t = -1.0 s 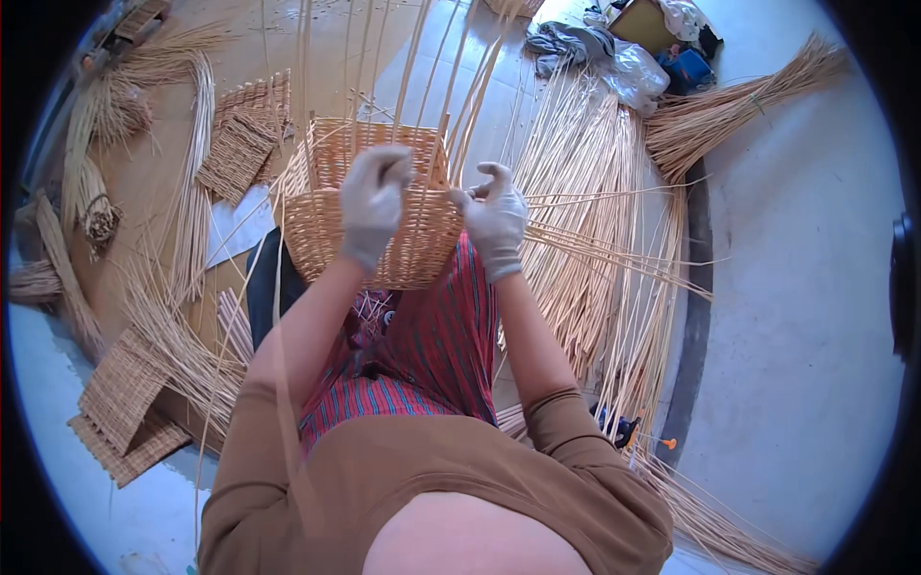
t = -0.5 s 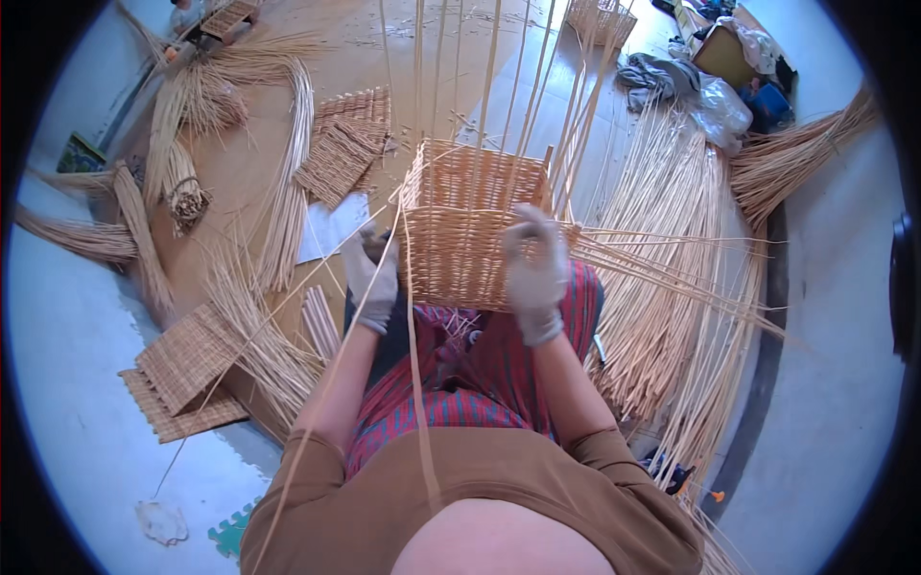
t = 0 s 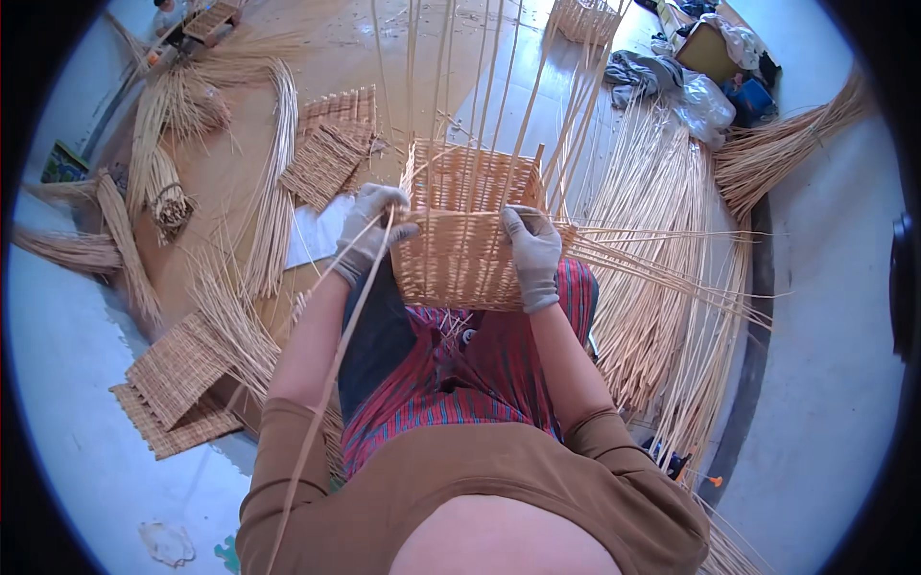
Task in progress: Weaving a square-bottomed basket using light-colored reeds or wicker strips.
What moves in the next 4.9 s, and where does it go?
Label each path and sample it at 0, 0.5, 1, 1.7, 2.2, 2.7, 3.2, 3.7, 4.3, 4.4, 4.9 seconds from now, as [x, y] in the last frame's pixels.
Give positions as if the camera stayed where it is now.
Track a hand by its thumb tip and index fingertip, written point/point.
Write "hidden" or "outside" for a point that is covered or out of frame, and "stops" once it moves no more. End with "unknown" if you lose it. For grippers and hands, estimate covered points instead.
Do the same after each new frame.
long reed strand: hidden hidden hidden hidden hidden hidden hidden hidden [327, 436] [349, 416] [491, 348]
left hand: [416, 227]/[400, 208] [423, 253]/[426, 212] [422, 250]/[428, 211] [429, 224]/[408, 195] [427, 222]/[407, 190] [340, 352]/[341, 345] [351, 443]/[341, 448] [348, 416]/[328, 408] [308, 422]/[315, 420] [318, 412]/[325, 409] [481, 365]/[487, 376]
right hand: [509, 212]/[508, 208] [497, 213]/[500, 211] [465, 230]/[468, 226] [427, 192]/[431, 191] [431, 188]/[434, 186] [397, 361]/[383, 346] [384, 420]/[379, 418] [379, 417]/[376, 416] [378, 409]/[375, 409] [381, 400]/[377, 400] [509, 294]/[492, 284]

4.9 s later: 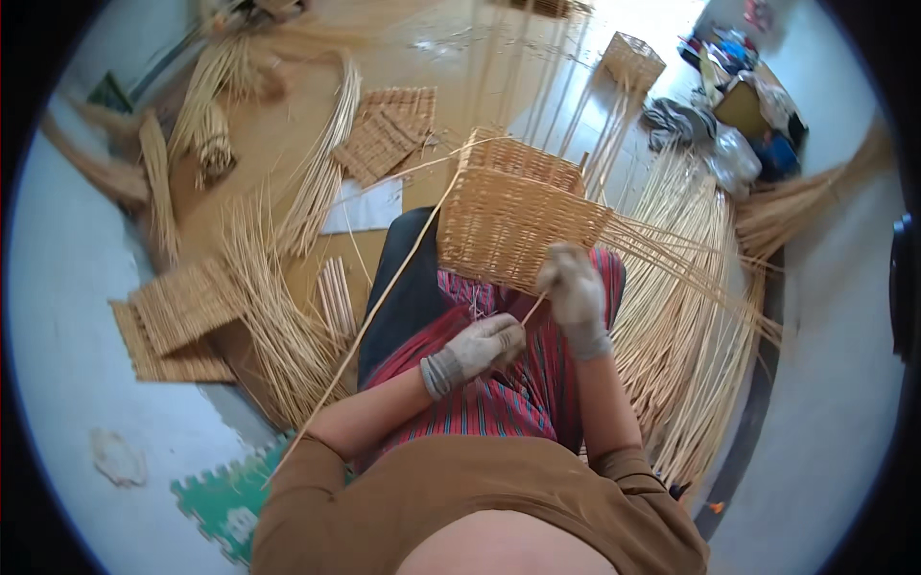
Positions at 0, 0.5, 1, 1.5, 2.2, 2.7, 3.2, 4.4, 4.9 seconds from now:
square woven wicker basket: [515, 213] [512, 210] [519, 212] [522, 209] [527, 208] [531, 198] [521, 202] [520, 207] [529, 199]
long reed strand: [531, 310] [533, 188] [535, 186] [537, 188] hidden hidden hidden hidden hidden
left hand: [519, 326]/[520, 342] [447, 263]/[443, 264] [478, 217]/[498, 172] [498, 205]/[511, 166] [472, 194]/[468, 187] [452, 184]/[458, 158] [475, 170]/[467, 166] [572, 233]/[596, 207] [459, 160]/[449, 162]
right hand: [555, 260]/[540, 250] [599, 217]/[599, 211] [584, 185]/[581, 183] [607, 190]/[613, 176] [632, 253]/[627, 242] [437, 241]/[434, 220] [511, 119]/[539, 86] [628, 210]/[644, 196] [553, 171]/[557, 150]

